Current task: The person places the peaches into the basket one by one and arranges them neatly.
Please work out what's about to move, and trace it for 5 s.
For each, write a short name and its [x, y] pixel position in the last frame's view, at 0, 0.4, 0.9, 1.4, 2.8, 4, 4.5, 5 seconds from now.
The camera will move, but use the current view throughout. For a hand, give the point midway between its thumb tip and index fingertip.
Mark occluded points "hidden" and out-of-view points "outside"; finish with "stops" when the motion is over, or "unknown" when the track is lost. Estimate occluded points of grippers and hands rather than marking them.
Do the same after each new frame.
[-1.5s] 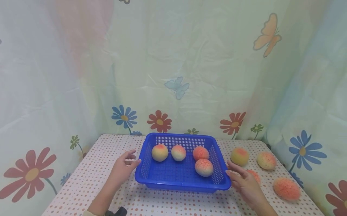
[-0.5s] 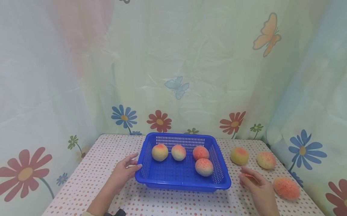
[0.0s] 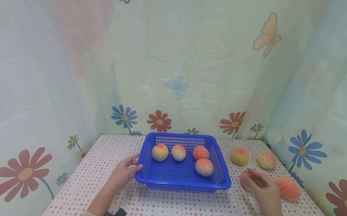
round red speckled peach: [250, 179] [250, 179] [250, 179] [250, 179] [250, 180] [248, 180] [244, 179] [241, 176]

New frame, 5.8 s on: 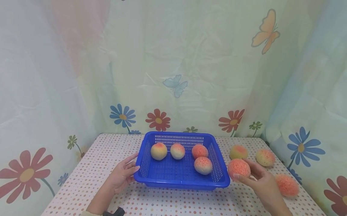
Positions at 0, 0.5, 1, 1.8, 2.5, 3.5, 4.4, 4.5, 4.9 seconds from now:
round red speckled peach: [239, 170] [234, 169] [228, 167] [216, 163] [206, 162] [194, 160] [184, 160] stops
right hand: [246, 164] [240, 162] [234, 160] [222, 157] [211, 156] [199, 155] [188, 157] stops

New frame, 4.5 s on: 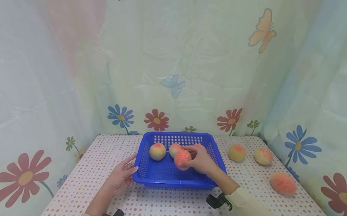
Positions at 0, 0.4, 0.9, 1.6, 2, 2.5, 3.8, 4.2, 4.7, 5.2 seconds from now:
right hand: [187, 156] [185, 156] [184, 157] [183, 158] [183, 159] [183, 161] [184, 160] [185, 160] [188, 160] [193, 160]

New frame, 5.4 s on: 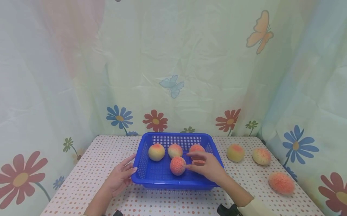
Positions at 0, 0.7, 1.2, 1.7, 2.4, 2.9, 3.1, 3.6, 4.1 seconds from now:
right hand: [195, 160] [209, 159] [223, 160] [238, 163] [259, 170] [284, 173] [293, 174] [296, 178] [293, 180]

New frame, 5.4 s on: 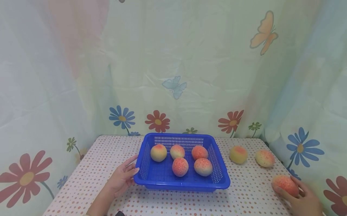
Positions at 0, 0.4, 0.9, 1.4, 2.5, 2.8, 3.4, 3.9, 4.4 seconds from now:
large oval red peach: [285, 187] [283, 186] [274, 180] [264, 177] [246, 169] [240, 168] [228, 167] [218, 166] [209, 166]
right hand: [293, 182] [291, 181] [284, 175] [274, 170] [254, 165] [248, 163] [235, 161] [225, 162] [216, 163]

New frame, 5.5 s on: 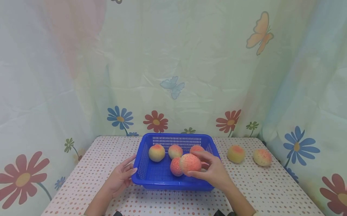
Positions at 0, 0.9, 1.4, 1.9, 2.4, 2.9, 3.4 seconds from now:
large oval red peach: [191, 164] [174, 166] [165, 168] [161, 167] [157, 165] [154, 167] [153, 169]
right hand: [196, 161] [179, 162] [171, 164] [166, 164] [162, 161] stops

